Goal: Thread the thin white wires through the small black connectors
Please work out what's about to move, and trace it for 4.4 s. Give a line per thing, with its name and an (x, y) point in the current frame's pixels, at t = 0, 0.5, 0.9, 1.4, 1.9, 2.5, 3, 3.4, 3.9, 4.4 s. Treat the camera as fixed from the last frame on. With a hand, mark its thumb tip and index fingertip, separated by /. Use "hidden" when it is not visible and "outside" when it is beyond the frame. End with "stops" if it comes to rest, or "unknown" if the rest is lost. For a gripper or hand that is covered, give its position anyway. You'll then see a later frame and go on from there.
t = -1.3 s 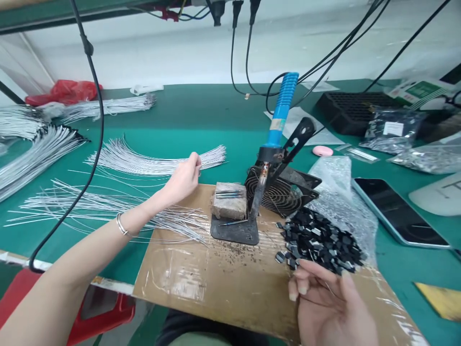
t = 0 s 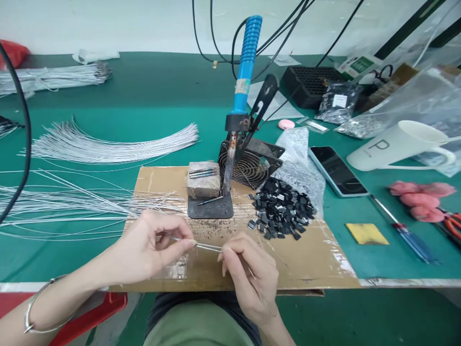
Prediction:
white wire pair (second): (122, 210) (132, 215) (130, 220) (133, 221) (133, 221) (134, 222) (133, 224) (132, 227) (134, 224) (134, 221)
thin silver solder wire: (246, 264) (243, 262) (249, 255) (250, 255) (248, 251) (248, 252) (248, 253) (249, 250) (251, 258) (254, 254)
left hand: (193, 240)/(186, 255) (215, 245)/(209, 255) (213, 230)/(205, 241) (213, 230)/(205, 242) (212, 233)/(205, 245) (210, 231)/(205, 242) (210, 228)/(205, 241) (211, 226)/(204, 236) (207, 228)/(206, 239) (206, 231)/(205, 243)
right hand: (229, 253)/(224, 267) (225, 248)/(224, 271) (226, 233)/(215, 233) (218, 235)/(213, 233) (221, 235)/(215, 239) (221, 230)/(215, 235) (221, 230)/(214, 233) (229, 228)/(218, 225) (218, 233)/(213, 232) (220, 233)/(216, 235)

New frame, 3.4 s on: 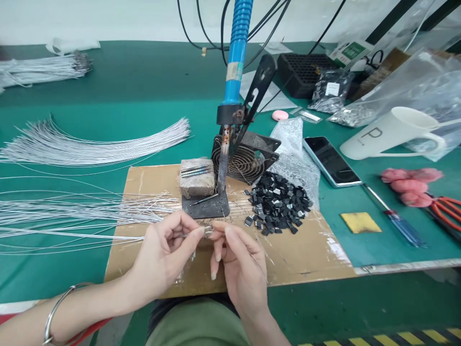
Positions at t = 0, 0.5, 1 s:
right hand: (225, 230)/(213, 227) (214, 235)/(209, 234) (216, 236)/(211, 238)

